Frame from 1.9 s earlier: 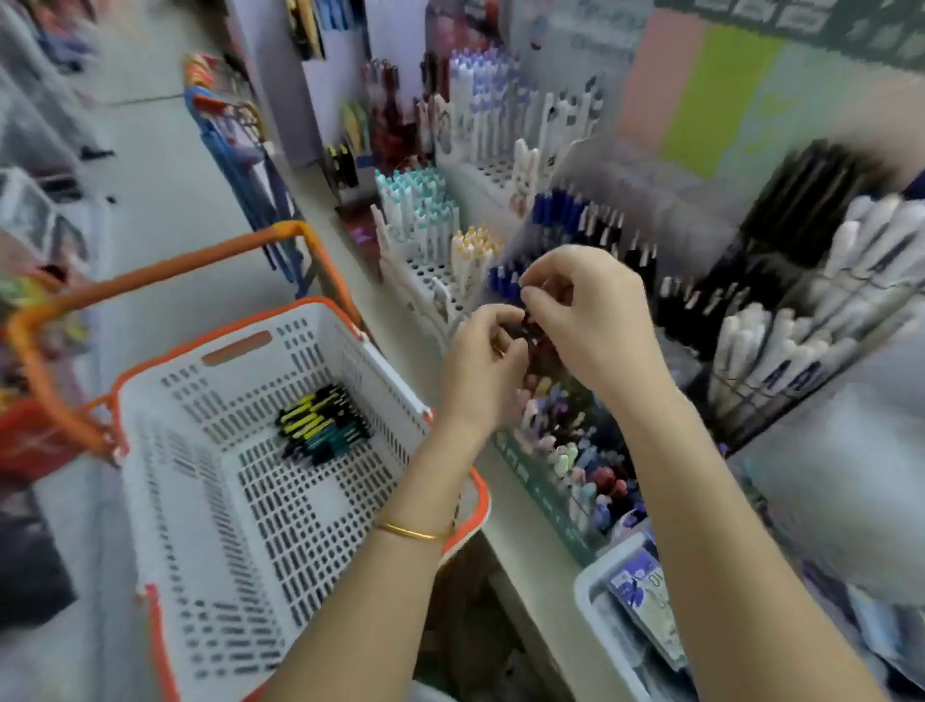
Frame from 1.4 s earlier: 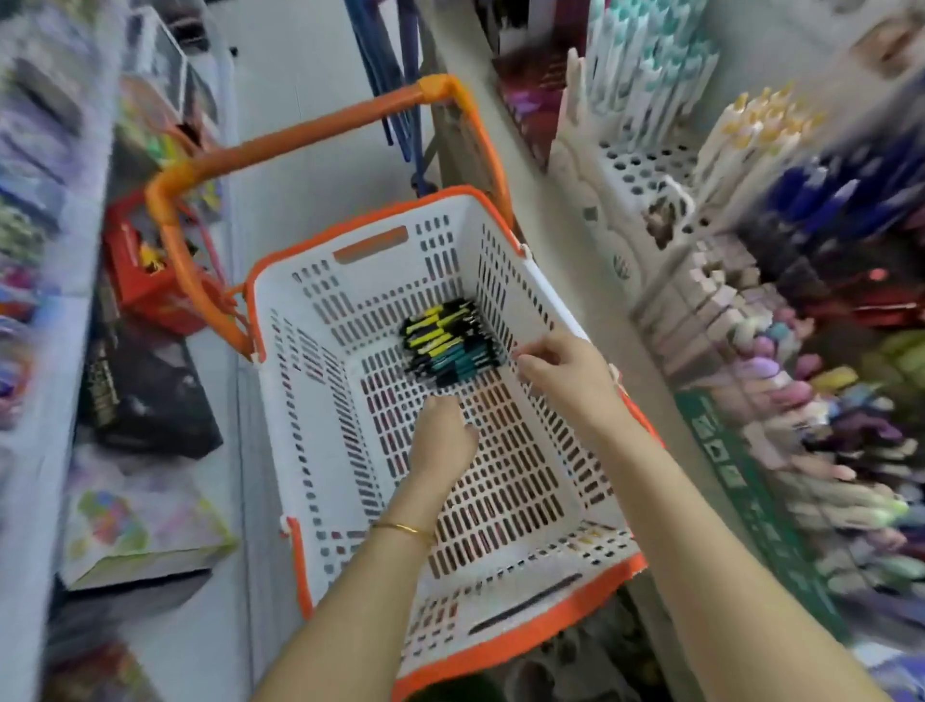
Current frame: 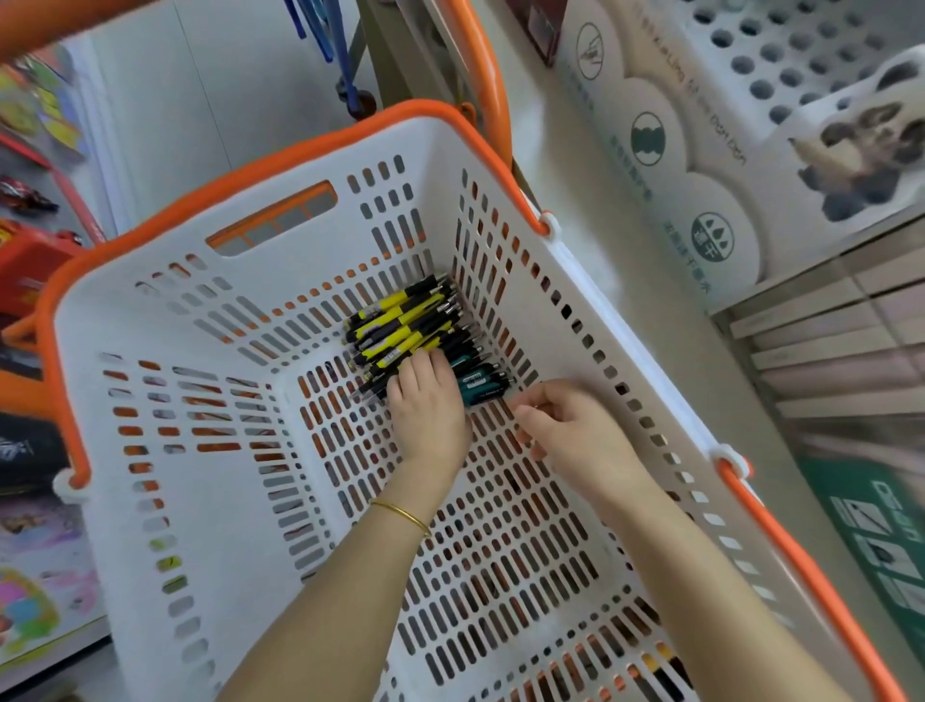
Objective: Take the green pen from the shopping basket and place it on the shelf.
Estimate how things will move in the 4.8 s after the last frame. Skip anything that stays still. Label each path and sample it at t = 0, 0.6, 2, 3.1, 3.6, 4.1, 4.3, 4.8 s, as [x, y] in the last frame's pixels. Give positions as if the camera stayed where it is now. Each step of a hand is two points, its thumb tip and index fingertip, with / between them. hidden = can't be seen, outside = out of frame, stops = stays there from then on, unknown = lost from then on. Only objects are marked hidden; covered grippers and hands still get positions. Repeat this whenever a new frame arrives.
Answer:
bunch of green and black pens: [471, 384] [471, 384] [474, 376] [472, 371] [481, 405] [483, 413] [489, 419] [427, 399]
left hand: [447, 422]/[431, 366] [455, 416]/[430, 353] [457, 407]/[424, 340] [440, 410]/[427, 360] [464, 442]/[441, 398] [469, 464]/[452, 420] [464, 429]/[456, 402] [447, 403]/[419, 390]
right hand: [518, 403]/[505, 403] [519, 400]/[507, 401] [519, 391]/[508, 393] [519, 392]/[508, 396] [520, 392]/[510, 396] [522, 392]/[509, 395] [519, 393]/[508, 400] [507, 419]/[498, 425]

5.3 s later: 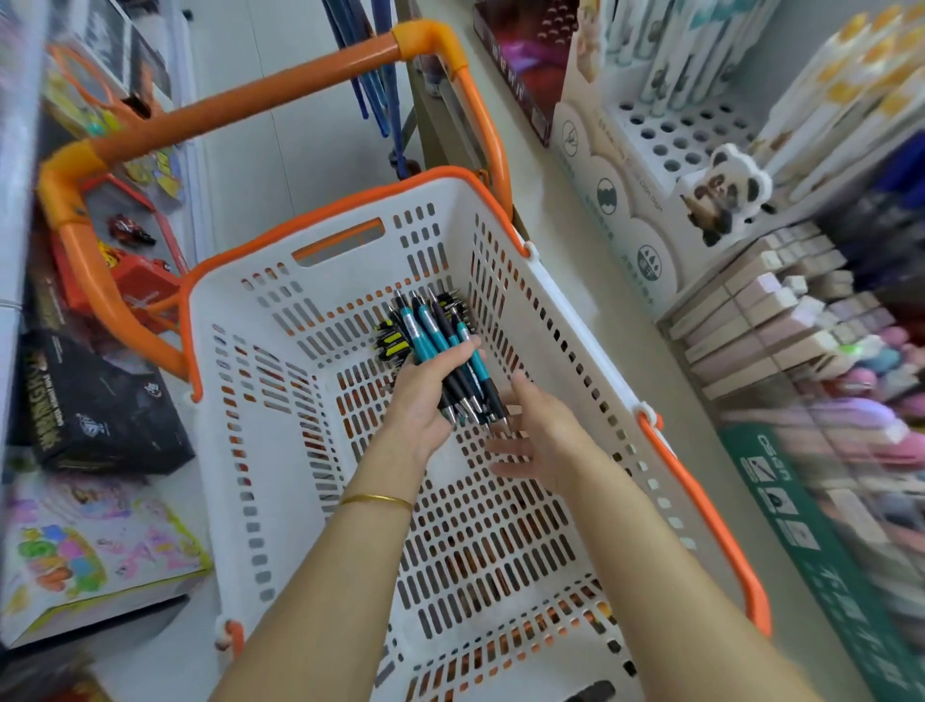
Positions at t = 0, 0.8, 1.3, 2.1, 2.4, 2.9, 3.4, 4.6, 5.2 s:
bunch of green and black pens: [449, 360] [728, 340] [817, 340] [743, 425] [748, 415] [752, 433] [810, 461] [661, 387] [748, 421]
left hand: [480, 345]/[474, 332] [813, 413]/[773, 315] outside/[868, 309] [853, 430]/[841, 402] [895, 418]/[873, 348] [906, 453]/[830, 370] outside/[894, 418] [739, 367]/[719, 341] [848, 409]/[798, 370]
right hand: [513, 373]/[488, 399] [753, 329]/[695, 306] [863, 379]/[797, 355] unknown

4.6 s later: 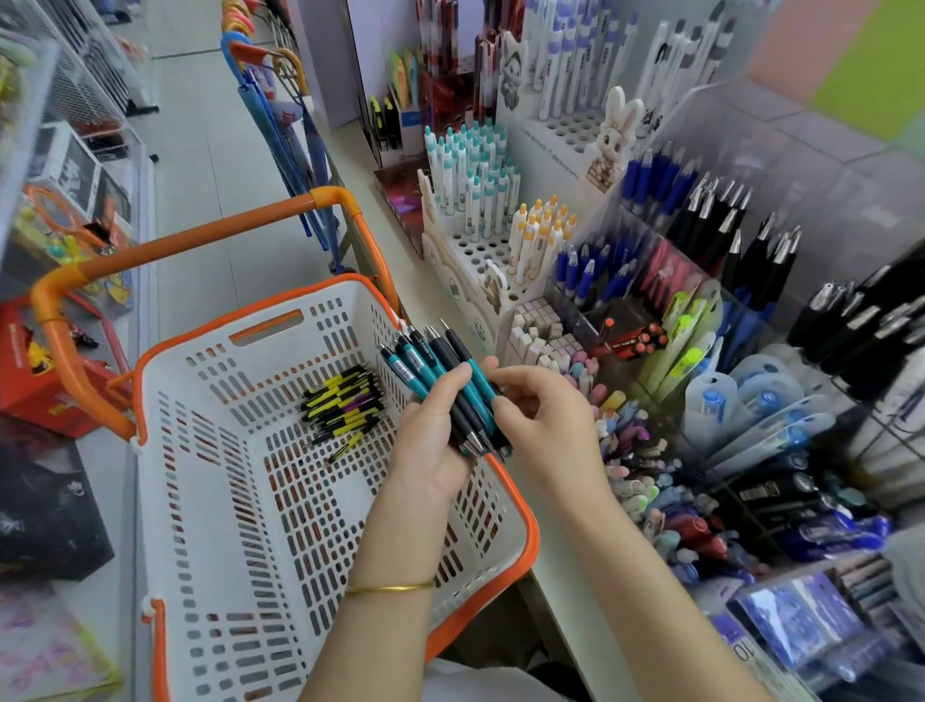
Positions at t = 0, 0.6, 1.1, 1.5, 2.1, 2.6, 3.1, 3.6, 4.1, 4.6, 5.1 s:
bunch of green and black pens: [445, 388] [487, 400] [479, 408] [487, 410] [489, 411] [482, 401] [457, 394] [443, 376] [461, 386] [490, 394] [465, 398]
left hand: [474, 370]/[480, 362] [522, 384]/[515, 372] [520, 398]/[521, 383] [515, 389]/[528, 384] [504, 376]/[524, 379] [508, 375]/[518, 378] [481, 374]/[483, 378] [480, 358]/[473, 349] [497, 362]/[495, 362] [526, 389]/[524, 372] [490, 372]/[497, 375]
right hand: [500, 396]/[486, 369] [490, 339]/[481, 296] [483, 360]/[478, 314] [482, 350]/[500, 320] [514, 346]/[521, 315] [520, 332]/[525, 313] [567, 315]/[591, 284] [493, 376]/[486, 349] [504, 361]/[496, 360] [480, 315]/[490, 311] [519, 324]/[528, 319]

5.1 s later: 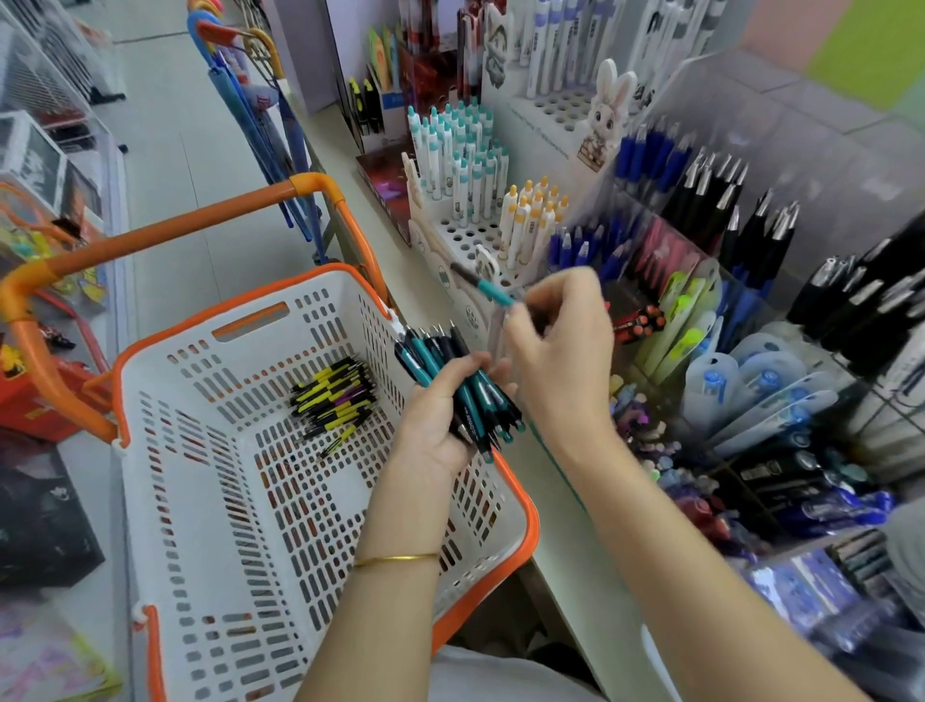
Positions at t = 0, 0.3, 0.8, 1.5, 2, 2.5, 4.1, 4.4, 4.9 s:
bunch of green and black pens: [460, 388] [446, 379] [461, 388] [483, 409] [488, 414] [492, 424] [482, 401] [485, 421] [446, 381]
left hand: [485, 360]/[492, 363] [480, 350]/[493, 347] [496, 366]/[487, 360] [527, 400]/[522, 371] [531, 406]/[522, 384] [535, 422]/[522, 397] [512, 383]/[502, 366] [524, 409]/[510, 392] [476, 364]/[471, 344]
right hand: [514, 310]/[523, 304] [494, 367]/[486, 345] [511, 352]/[497, 345] [449, 311]/[454, 302] [451, 326]/[481, 332] [520, 223]/[529, 253] [440, 309]/[460, 328] [505, 204]/[510, 229] [498, 369]/[486, 338]

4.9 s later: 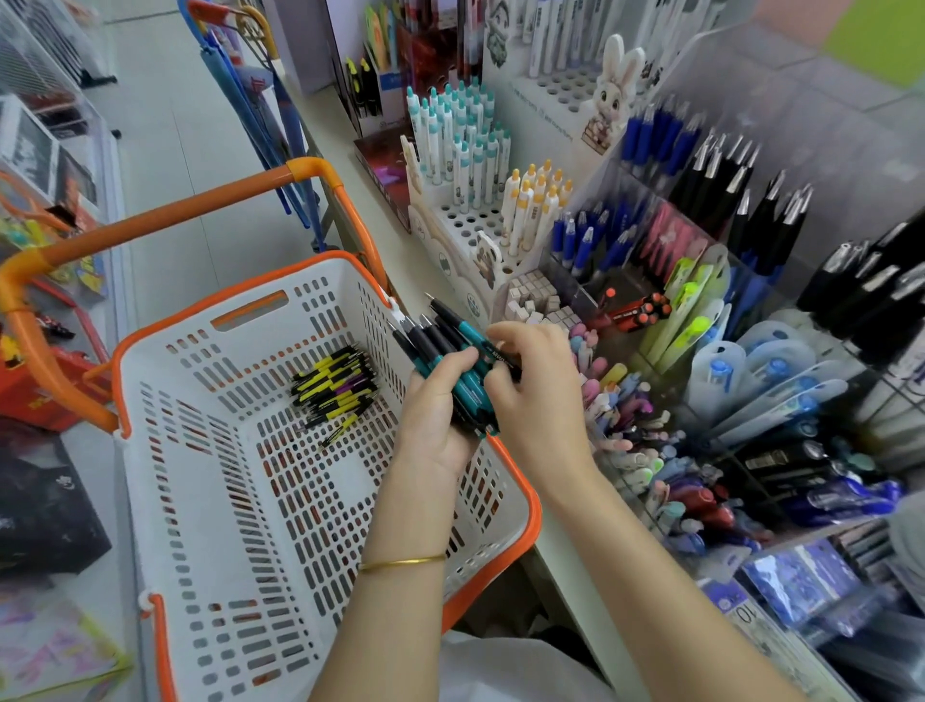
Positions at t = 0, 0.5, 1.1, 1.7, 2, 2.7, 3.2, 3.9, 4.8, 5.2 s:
bunch of green and black pens: [448, 371] [451, 362] [465, 378] [482, 403] [486, 414] [487, 435] [445, 372] [468, 341] [564, 273] [715, 267]
left hand: [478, 353]/[473, 333] [486, 353]/[492, 324] [498, 362]/[486, 336] [512, 406]/[507, 366] [516, 416]/[514, 379] [518, 436]/[530, 390] [461, 343]/[462, 327] [519, 349]/[482, 300] [615, 301]/[596, 271] [823, 285]/[773, 261]
right hand: [501, 359]/[488, 327] [493, 360]/[490, 362] [504, 328]/[488, 309] [478, 320]/[457, 317] [483, 338]/[468, 337] [513, 254]/[515, 276] [514, 350]/[495, 327] [484, 332]/[447, 333] [560, 305]/[525, 302] [779, 220]/[767, 231]

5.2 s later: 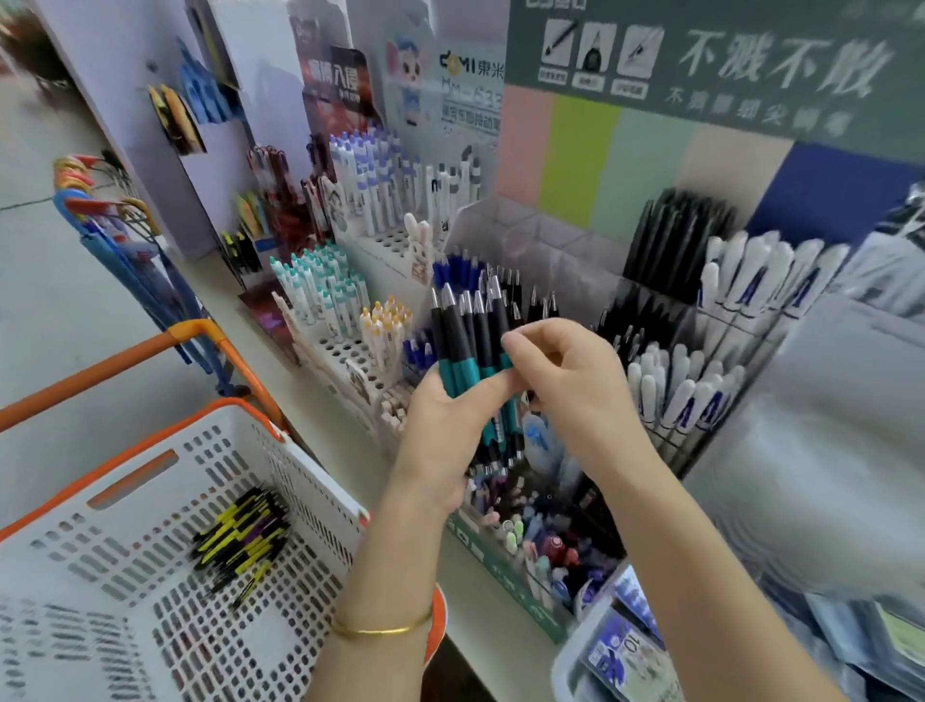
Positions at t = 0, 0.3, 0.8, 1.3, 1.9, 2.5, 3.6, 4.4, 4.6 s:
bunch of green and black pens: [474, 369] [481, 328] [489, 266] [505, 248] [534, 239] [507, 245] [522, 247] [549, 232] [540, 233]
green and black pen: [507, 366] [520, 313] [578, 170] [582, 222] [586, 250] [586, 250] [586, 250] [586, 250] hidden
green and black pen: hidden hidden hidden hidden [557, 237] [624, 137] [595, 264] [595, 264] hidden
green and black pen: hidden hidden hidden hidden hidden hidden [614, 158] [605, 246] [605, 246]
left hand: [530, 371]/[516, 355] [530, 320]/[524, 317] [521, 275]/[517, 268] [543, 245]/[536, 242] [577, 240]/[570, 231] [542, 242]/[536, 239] [550, 242]/[547, 241] [581, 234]/[581, 215] [574, 227]/[583, 213]
right hand: [504, 331]/[496, 340] [510, 288]/[514, 287] [605, 132]/[628, 88] [617, 171]/[614, 169] [557, 178]/[565, 194] [656, 82]/[662, 92] [652, 70]/[662, 77] [563, 159]/[578, 188] [577, 154]/[588, 178]

